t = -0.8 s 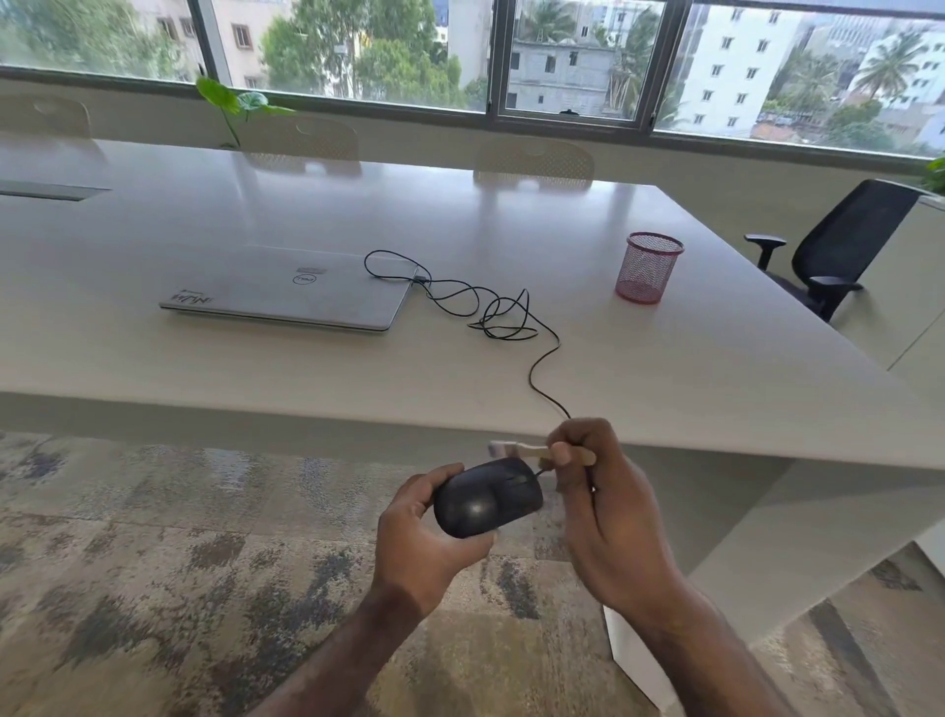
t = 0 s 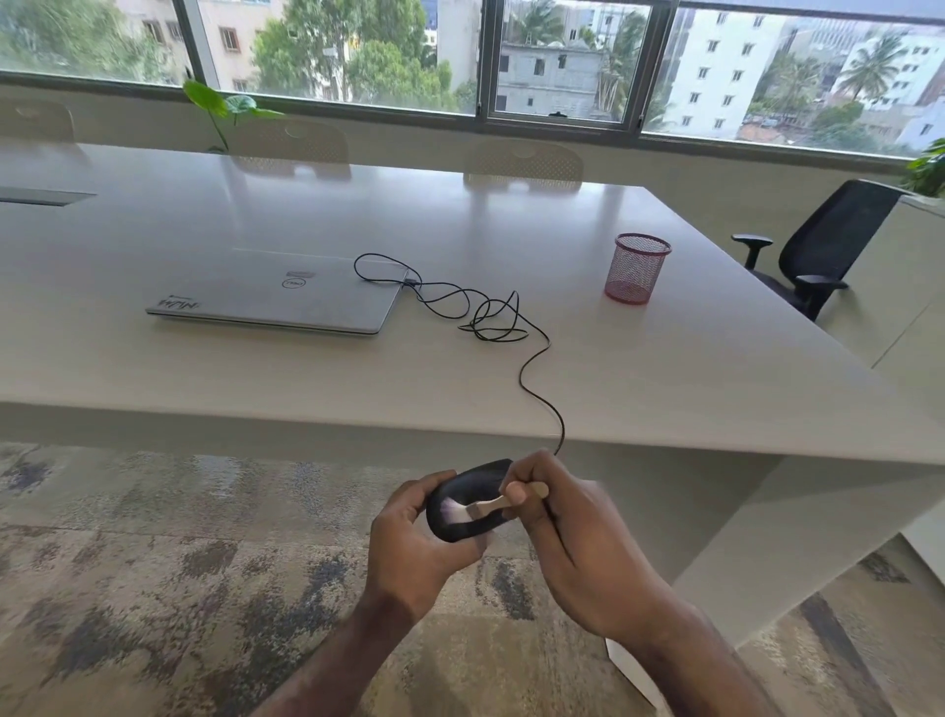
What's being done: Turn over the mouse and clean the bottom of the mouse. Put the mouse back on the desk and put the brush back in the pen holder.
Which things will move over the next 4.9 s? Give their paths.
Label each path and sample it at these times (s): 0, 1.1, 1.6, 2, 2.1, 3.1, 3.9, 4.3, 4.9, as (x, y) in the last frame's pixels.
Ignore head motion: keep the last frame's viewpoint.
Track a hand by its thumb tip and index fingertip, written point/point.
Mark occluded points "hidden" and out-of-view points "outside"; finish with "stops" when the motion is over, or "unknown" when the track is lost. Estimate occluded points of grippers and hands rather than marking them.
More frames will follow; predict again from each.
black wired computer mouse: (472, 498) (467, 506) (471, 501) (477, 504) (479, 507) (503, 393) (532, 331) (538, 320) (540, 330)
small wooden-handled brush: (495, 503) (488, 514) (583, 469) (548, 453) (533, 455) (567, 381) (576, 322) stops
left hand: (492, 539)/(463, 479) (503, 561)/(457, 490) (492, 569)/(452, 490) (500, 565)/(466, 481) (502, 567)/(471, 481) (526, 410)/(479, 380) (572, 345)/(508, 336) (579, 333)/(512, 321) (578, 337)/(504, 326)
right hand: (509, 480)/(511, 503) (502, 485)/(502, 505) (598, 450)/(592, 466) (574, 440)/(561, 448) (554, 435)/(546, 447) (573, 389)/(555, 388) (579, 320)/(568, 327) (575, 305)/(566, 313) (575, 313)/(568, 320)

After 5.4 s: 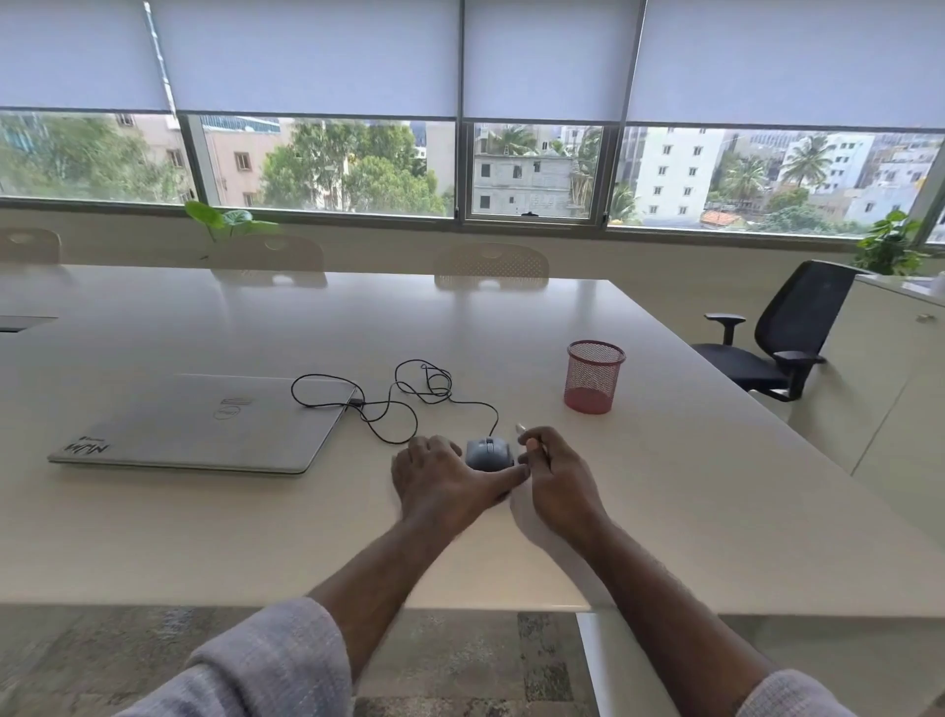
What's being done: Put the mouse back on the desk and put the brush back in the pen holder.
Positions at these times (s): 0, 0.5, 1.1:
small wooden-handled brush: (527, 436) (569, 361) (594, 345)
left hand: (523, 466)/(451, 454) (453, 450)/(434, 424) (458, 453)/(438, 428)
right hand: (533, 444)/(521, 447) (573, 374)/(562, 354) (610, 337)/(602, 331)

